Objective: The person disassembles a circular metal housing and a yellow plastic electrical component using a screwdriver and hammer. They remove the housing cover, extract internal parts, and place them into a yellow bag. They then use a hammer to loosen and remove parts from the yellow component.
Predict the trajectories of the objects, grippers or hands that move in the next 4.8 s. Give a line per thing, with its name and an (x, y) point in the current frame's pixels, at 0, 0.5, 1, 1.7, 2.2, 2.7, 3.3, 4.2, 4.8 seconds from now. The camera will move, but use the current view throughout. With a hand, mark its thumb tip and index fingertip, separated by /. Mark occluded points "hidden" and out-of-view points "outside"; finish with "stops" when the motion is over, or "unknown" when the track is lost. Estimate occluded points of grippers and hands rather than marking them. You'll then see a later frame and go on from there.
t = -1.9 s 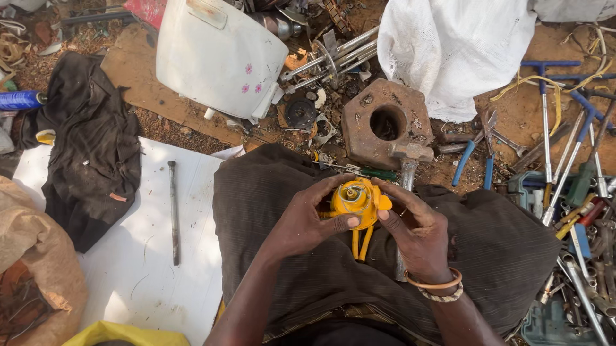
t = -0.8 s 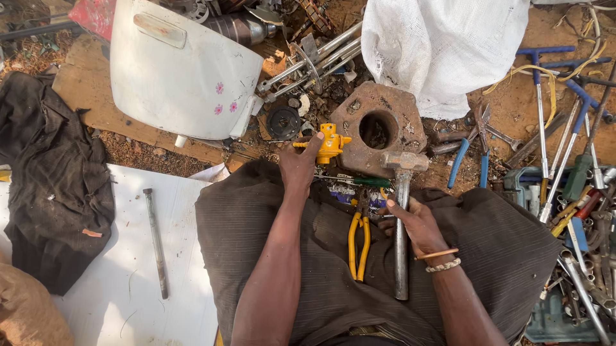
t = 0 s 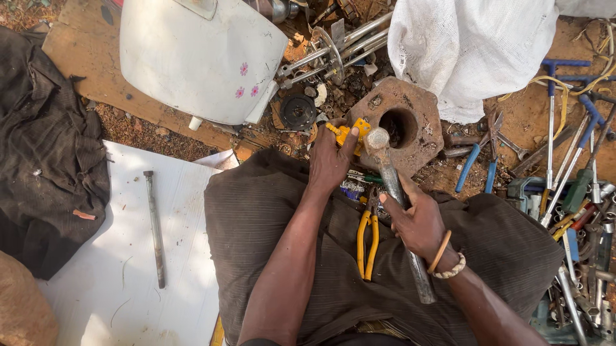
yellow regulator housing: (351, 136) (347, 133) (335, 133) (332, 132) (354, 135) (365, 147) (369, 149) (374, 150) (374, 155)
steel-handled hammer: (394, 192) (393, 191) (437, 203) (420, 202) (420, 202) (418, 200) (414, 189) (434, 189) (429, 186)
small yellow knob: hidden hidden (411, 191) (444, 187) hidden hidden hidden hidden hidden
left hand: (349, 128)/(340, 125) (345, 127)/(339, 125) (328, 126)/(324, 125) (318, 119)/(323, 121) (342, 133)/(333, 120) (360, 130)/(346, 126) (362, 128)/(351, 133) (367, 129)/(353, 134) (367, 132)/(353, 133)
right hand: (384, 193)/(401, 160) (387, 196)/(397, 168) (441, 198)/(422, 197) (438, 198)/(445, 185) (573, 298)/(561, 276) (407, 196)/(402, 196) (410, 204)/(430, 173) (429, 205)/(449, 175) (427, 203)/(444, 173)

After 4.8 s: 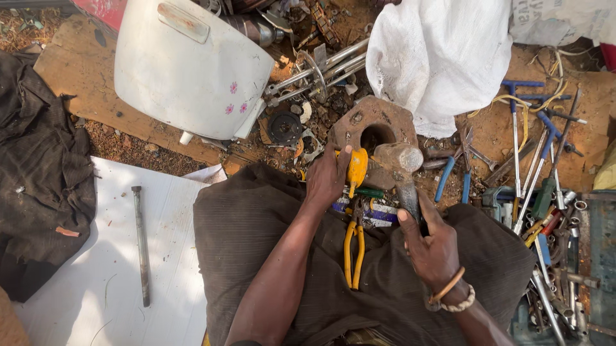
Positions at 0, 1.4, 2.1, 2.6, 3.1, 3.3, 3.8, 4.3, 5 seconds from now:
yellow regulator housing: (357, 168) (317, 172) (334, 161) (330, 154) (316, 150) (316, 152) (309, 164) (327, 153) (340, 171)
steel-handled hammer: (408, 195) (385, 224) stops
round yellow cover: hidden (418, 122) (456, 161) hidden hidden hidden hidden hidden hidden
left hand: (349, 146)/(337, 147) (297, 153)/(308, 153) (317, 140)/(328, 149) (307, 135)/(321, 143) (290, 136)/(306, 133) (290, 141)/(307, 139) (288, 144)/(298, 142) (300, 132)/(314, 134) (322, 142)/(337, 145)
right hand: (407, 211)/(421, 183) (425, 122)/(439, 108) (479, 150)/(461, 151) (455, 137)/(447, 122) (394, 115)/(401, 98) (452, 135)/(458, 129) (406, 165)/(406, 145) unknown

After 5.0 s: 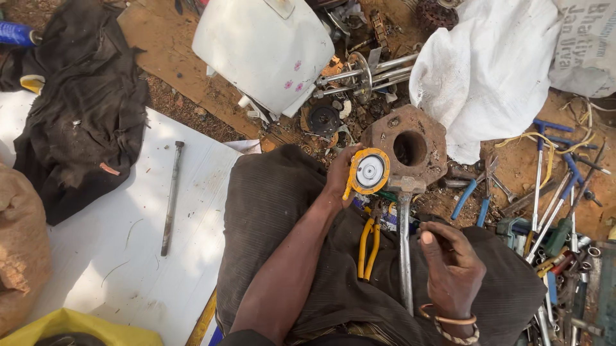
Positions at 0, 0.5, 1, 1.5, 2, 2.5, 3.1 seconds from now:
yellow regulator housing: (369, 171) (378, 167) (380, 168) (386, 170) stops
steel-handled hammer: (404, 231) (398, 229) (441, 217) (480, 206) (506, 211) (508, 219) (427, 206)
left hand: (357, 140)/(371, 146) (373, 138)/(367, 152) (374, 141)/(368, 145) (376, 145)/(368, 151) (378, 145)/(368, 149) (378, 149)/(371, 154) (375, 149)/(366, 149)
right hand: (428, 239)/(434, 227) (392, 223)/(385, 231) (429, 233)/(438, 218) (453, 226)/(470, 209) (471, 230)/(493, 208) (467, 231)/(495, 210) (423, 220)/(447, 200)

